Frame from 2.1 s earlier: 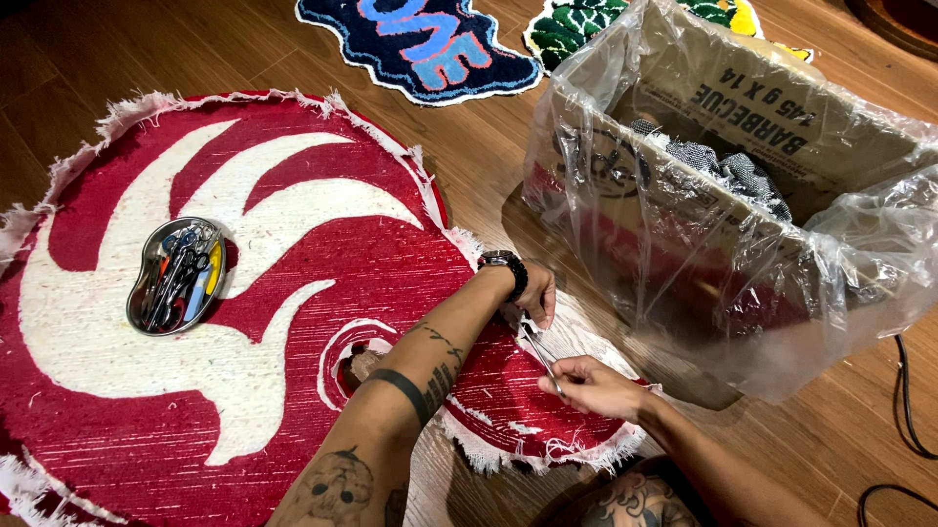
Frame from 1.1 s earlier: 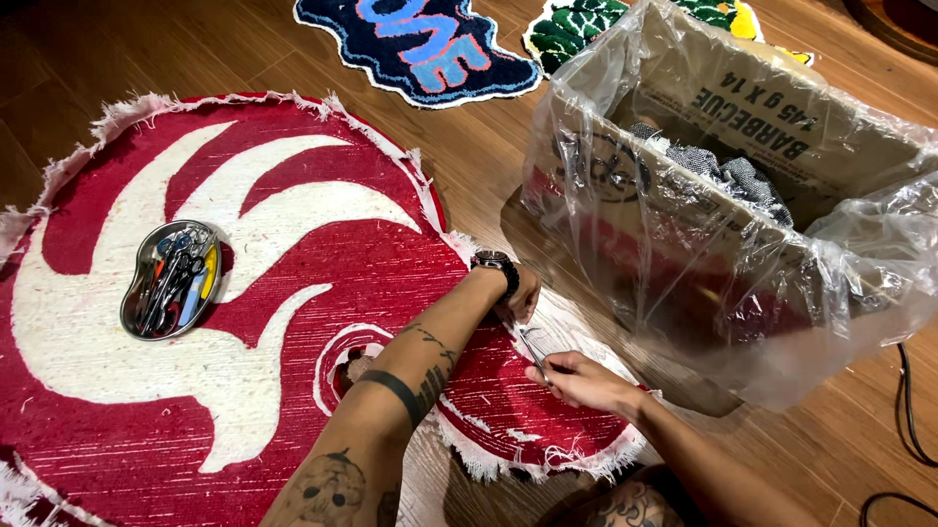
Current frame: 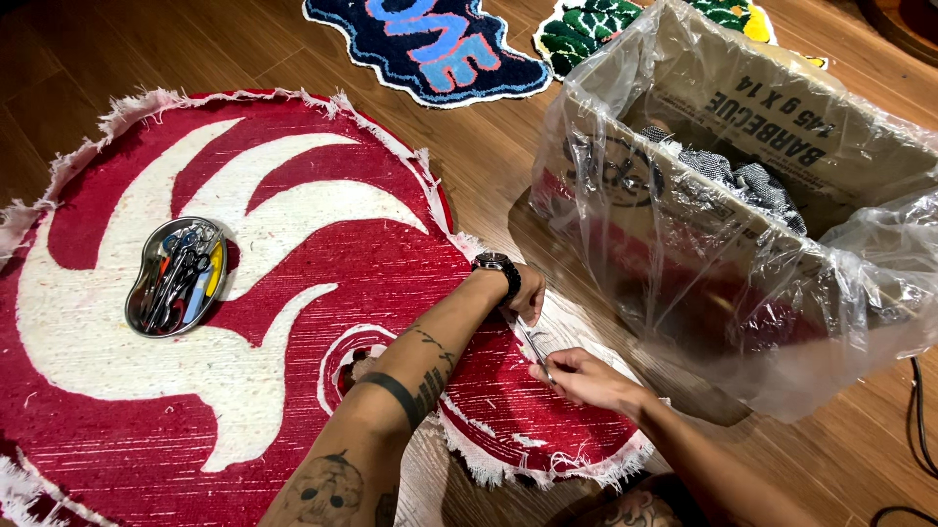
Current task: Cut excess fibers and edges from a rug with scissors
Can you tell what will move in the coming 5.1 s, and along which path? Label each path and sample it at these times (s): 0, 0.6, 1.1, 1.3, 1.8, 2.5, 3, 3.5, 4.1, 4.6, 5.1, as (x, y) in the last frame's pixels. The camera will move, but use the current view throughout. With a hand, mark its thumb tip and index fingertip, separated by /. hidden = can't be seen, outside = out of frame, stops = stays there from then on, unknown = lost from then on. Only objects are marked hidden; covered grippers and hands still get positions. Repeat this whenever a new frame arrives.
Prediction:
left hand: (529, 327)/(532, 324) (529, 326)/(533, 322) (531, 327)/(532, 323) (534, 326)/(536, 322) (485, 302)/(509, 291) (495, 306)/(505, 299) (505, 293)/(505, 287) (494, 299)/(492, 299) (515, 289)/(524, 281) (495, 310)/(494, 303) (512, 290)/(517, 283)
right hand: (536, 370)/(552, 390) (540, 373)/(554, 386) (537, 358)/(550, 373) (539, 366)/(550, 374) (539, 359)/(556, 376) (540, 358)/(559, 375) (552, 368)/(565, 380) (557, 374)/(566, 382) (563, 371)/(573, 383) stops

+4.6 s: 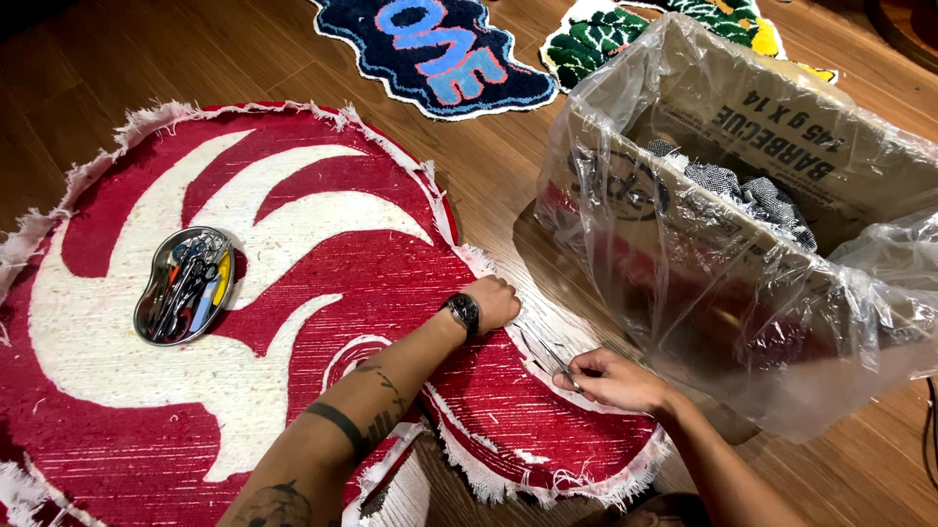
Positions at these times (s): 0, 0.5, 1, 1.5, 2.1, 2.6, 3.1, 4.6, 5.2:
small steel scissors: (558, 362) (558, 363) (542, 358) (535, 349) (531, 346) (531, 340) stops
left hand: (503, 318)/(502, 311) (520, 299)/(525, 292) (517, 314)/(515, 309) (518, 317)/(520, 310) (519, 314)/(518, 309) (523, 312)/(522, 309) (538, 304)/(541, 300) (516, 306)/(518, 301) (510, 305)/(508, 300)
right hand: (562, 382)/(584, 394) (564, 382)/(584, 396) (551, 375)/(563, 395) (534, 358)/(549, 376) (532, 357)/(551, 372) (530, 352)/(549, 368) (524, 348)/(545, 360) stops

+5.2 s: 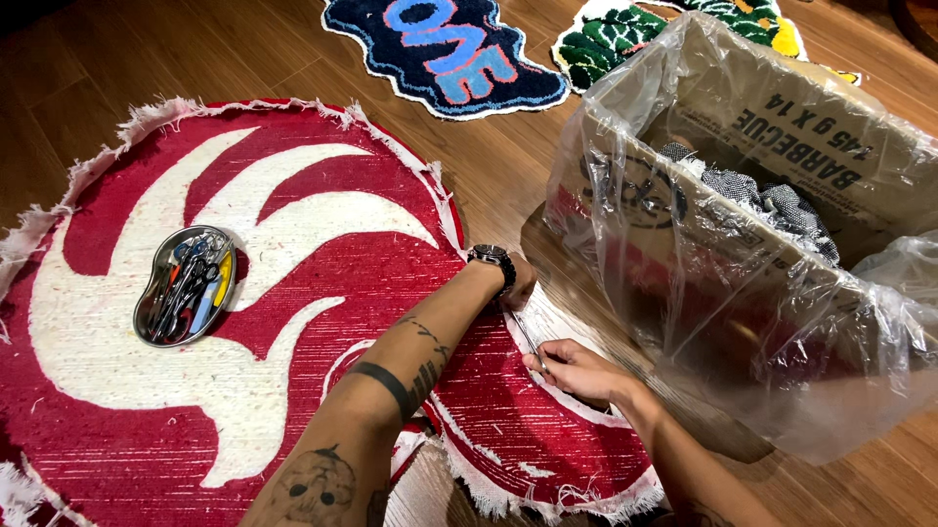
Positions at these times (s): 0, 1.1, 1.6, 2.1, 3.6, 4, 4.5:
small steel scissors: (531, 346) (527, 341) (526, 336) (528, 337) (545, 307) (551, 299) (552, 292)
left hand: (515, 311)/(513, 305) (529, 302)/(525, 300) (538, 265)/(536, 267) (493, 270)/(495, 269) (501, 310)/(495, 311) (490, 283)/(490, 288) (499, 310)/(495, 310)
right hand: (528, 357)/(546, 375) (524, 356)/(540, 367) (518, 346)/(537, 361) (524, 352)/(541, 364) (537, 333)/(547, 344) (543, 328)/(552, 338) (545, 327)/(553, 313)

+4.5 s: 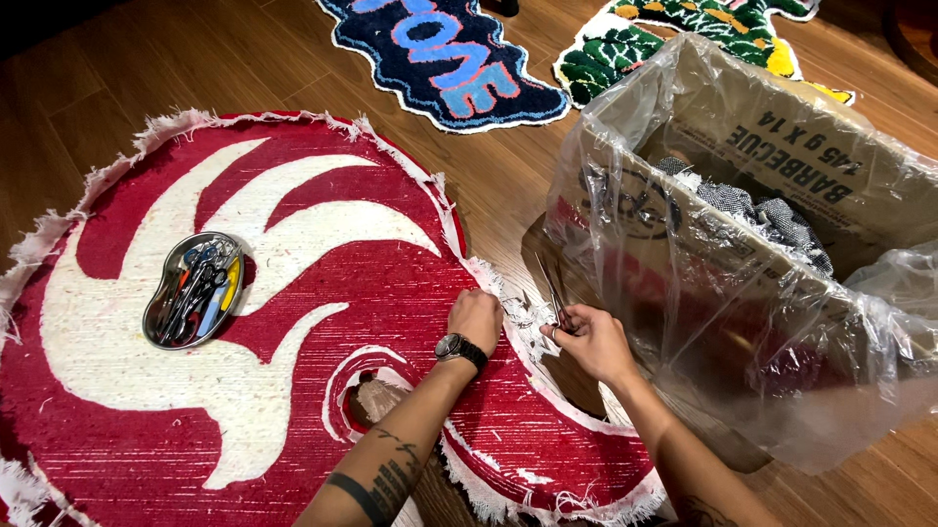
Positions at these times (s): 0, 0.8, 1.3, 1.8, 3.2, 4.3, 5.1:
small steel scissors: (555, 300) (583, 298) (590, 311) (572, 352) (590, 349) stops
clump of white fabric trimmings: (531, 321) (545, 325) (560, 328) (604, 152) (706, 192) stops
left hand: (503, 318)/(499, 317) (536, 335)/(521, 324) (548, 343)/(551, 325) (617, 165)/(616, 154) (494, 359)/(505, 342) (493, 360)/(502, 340) (502, 366)/(501, 353)
right hand: (548, 334)/(556, 321) (580, 332)/(585, 316) (584, 345)/(592, 332) (576, 384)/(579, 376) (518, 388)/(506, 374) (513, 342)/(501, 330) (519, 359)/(509, 345)

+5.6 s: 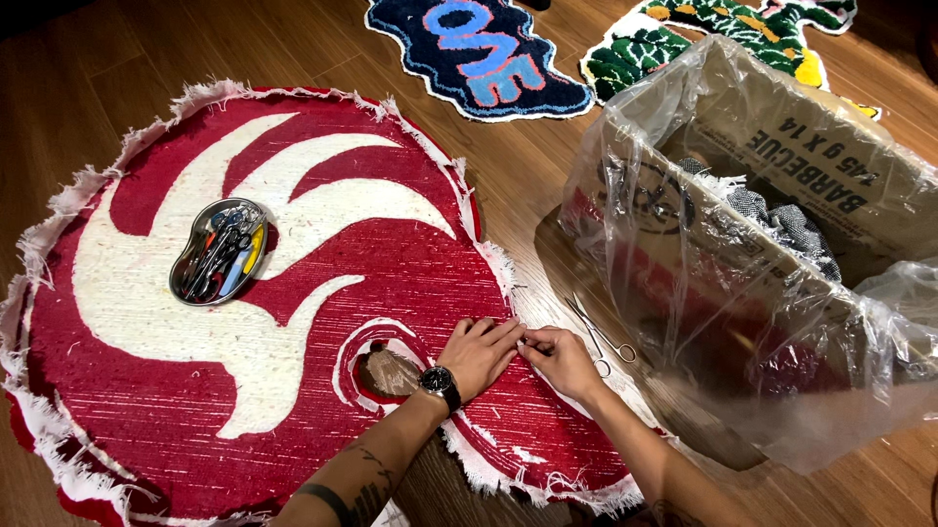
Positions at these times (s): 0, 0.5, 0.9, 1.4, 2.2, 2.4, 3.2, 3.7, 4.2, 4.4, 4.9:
left hand: (514, 353)/(523, 330) (516, 351)/(521, 333) (517, 353)/(522, 341) (524, 356)/(519, 340) (516, 351)/(515, 341) (515, 351)/(514, 342) (519, 350)/(515, 340) (518, 352)/(513, 340) (517, 356)/(512, 346) (520, 355)/(513, 346) (521, 352)/(516, 328)
right hand: (519, 355)/(514, 337) (534, 376)/(527, 366) (534, 378)/(528, 375) (542, 356)/(535, 347) (523, 368)/(521, 351) (523, 367)/(520, 350) (525, 377)/(522, 360) (533, 349)/(519, 324) (526, 347)/(509, 324) (526, 331)/(513, 315) (515, 310)/(512, 299)

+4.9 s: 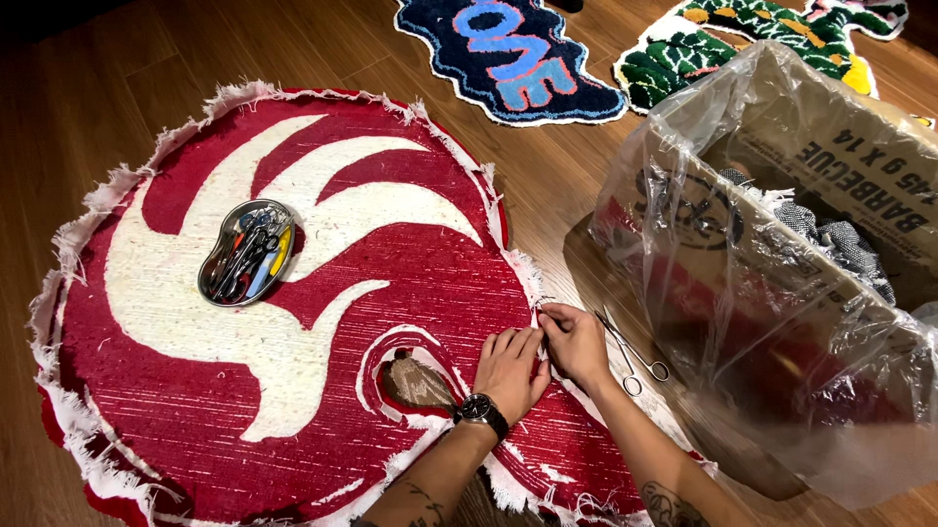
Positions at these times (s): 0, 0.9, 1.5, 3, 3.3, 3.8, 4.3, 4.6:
left hand: (545, 364)/(541, 339) (546, 365)/(535, 337) (547, 365)/(537, 324) stops
right hand: (540, 320)/(537, 308) (539, 308)/(533, 304) (538, 309)/(535, 310) (541, 313)/(539, 318) (537, 308)/(537, 315) (539, 309)/(540, 320) (541, 322)/(542, 331) (544, 332)/(545, 340)

